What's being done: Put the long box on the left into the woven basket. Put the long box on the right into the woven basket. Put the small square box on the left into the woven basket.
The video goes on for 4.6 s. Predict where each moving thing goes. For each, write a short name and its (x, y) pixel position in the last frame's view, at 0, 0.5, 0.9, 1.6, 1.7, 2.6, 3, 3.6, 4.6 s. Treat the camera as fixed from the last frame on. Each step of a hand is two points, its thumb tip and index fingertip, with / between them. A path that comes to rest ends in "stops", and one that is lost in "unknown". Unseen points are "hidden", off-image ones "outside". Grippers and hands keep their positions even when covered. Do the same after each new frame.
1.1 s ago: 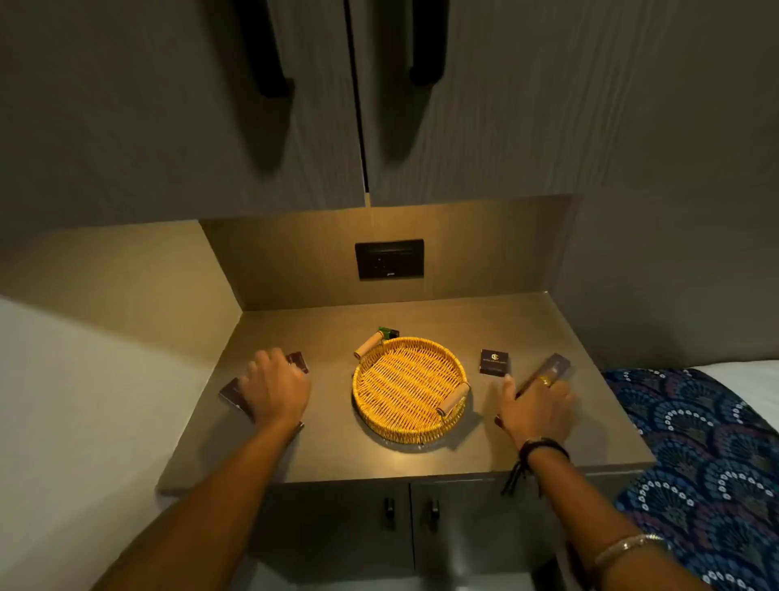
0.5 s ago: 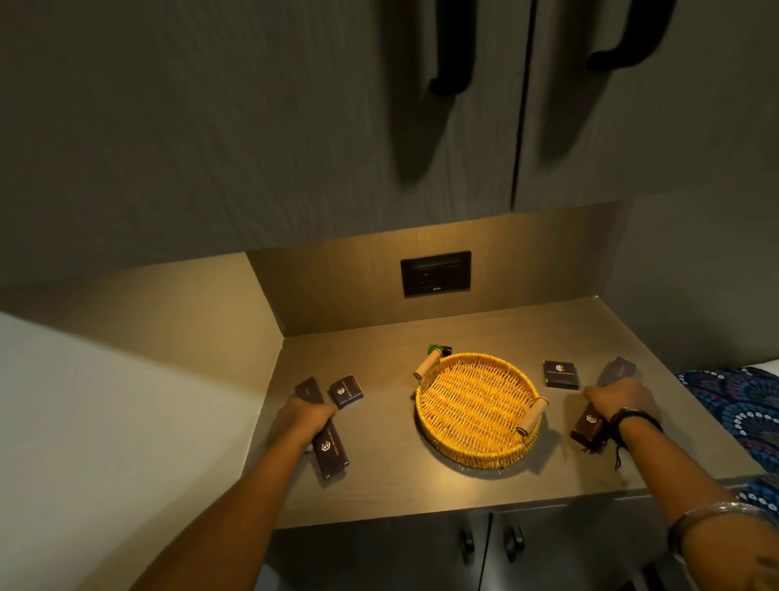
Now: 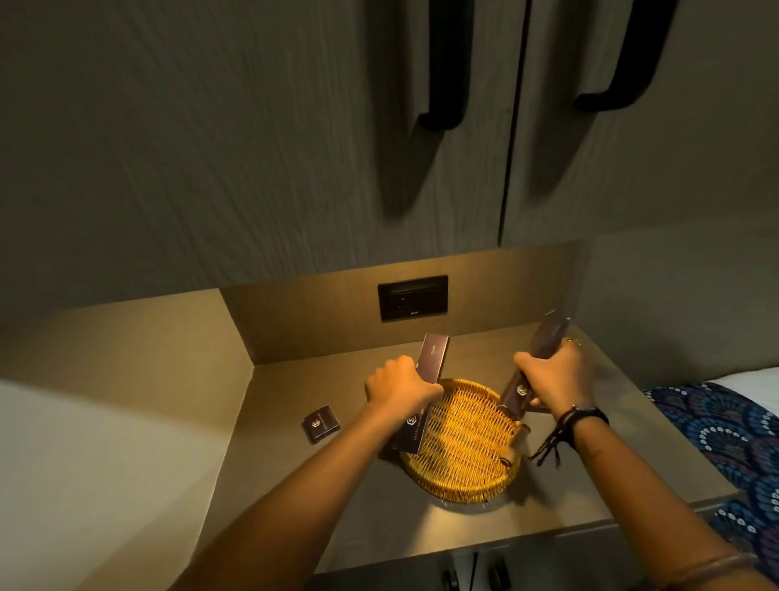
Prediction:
long brown box: (422, 392) (435, 410) (441, 412) (435, 408) stops
long brown box: (533, 366) (492, 424) (494, 424) (490, 429) stops
small square brown box: (320, 424) (320, 424) (320, 424) (320, 424) (323, 419) (342, 381) (412, 376) (441, 422) (454, 435)
small square brown box: (537, 401) (537, 401) (537, 401) (537, 401) (537, 401) (541, 368) (517, 340) (459, 380) (467, 382)
left hand: (444, 388)/(417, 380) (445, 400)/(436, 388) (440, 399)/(438, 389) (385, 371)/(375, 372) (345, 387)/(337, 386) (357, 398)/(345, 368) (424, 398)/(423, 359) (434, 437)/(457, 408) (427, 406)/(458, 395)
right hand: (513, 359)/(533, 357) (483, 407)/(490, 402) (486, 407)/(486, 411) (539, 373)/(544, 374) (547, 385)/(552, 380) (533, 385)/(546, 370) (498, 354)/(516, 340) (453, 385)/(464, 371) (466, 392)/(472, 370)

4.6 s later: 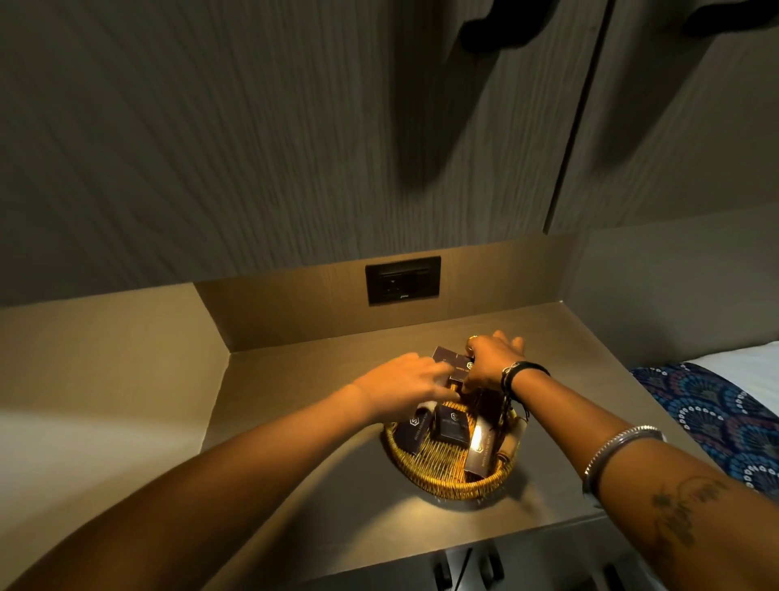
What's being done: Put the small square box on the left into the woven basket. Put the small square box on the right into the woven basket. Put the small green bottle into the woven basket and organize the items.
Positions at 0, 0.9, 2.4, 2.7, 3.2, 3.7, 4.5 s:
long brown box: (484, 429) (484, 429) (484, 429) (484, 429) (484, 429) (484, 429) (481, 408)
small square brown box: (461, 372) hidden (453, 403) stops
small green bottle: (406, 362) (406, 362) (411, 325) (435, 320) hidden hidden (450, 375)
left hand: (421, 399)/(454, 388) (431, 401)/(440, 406) (408, 337)/(410, 322) (441, 340)/(443, 322) (411, 352)/(409, 350) (423, 355)/(415, 350) (414, 371)/(410, 378)
right hand: (461, 383)/(467, 359) (450, 388)/(451, 383) (437, 330)/(441, 310) (435, 317)/(437, 313) (452, 357)/(449, 357) (459, 364)/(454, 358) (489, 385)/(507, 416)

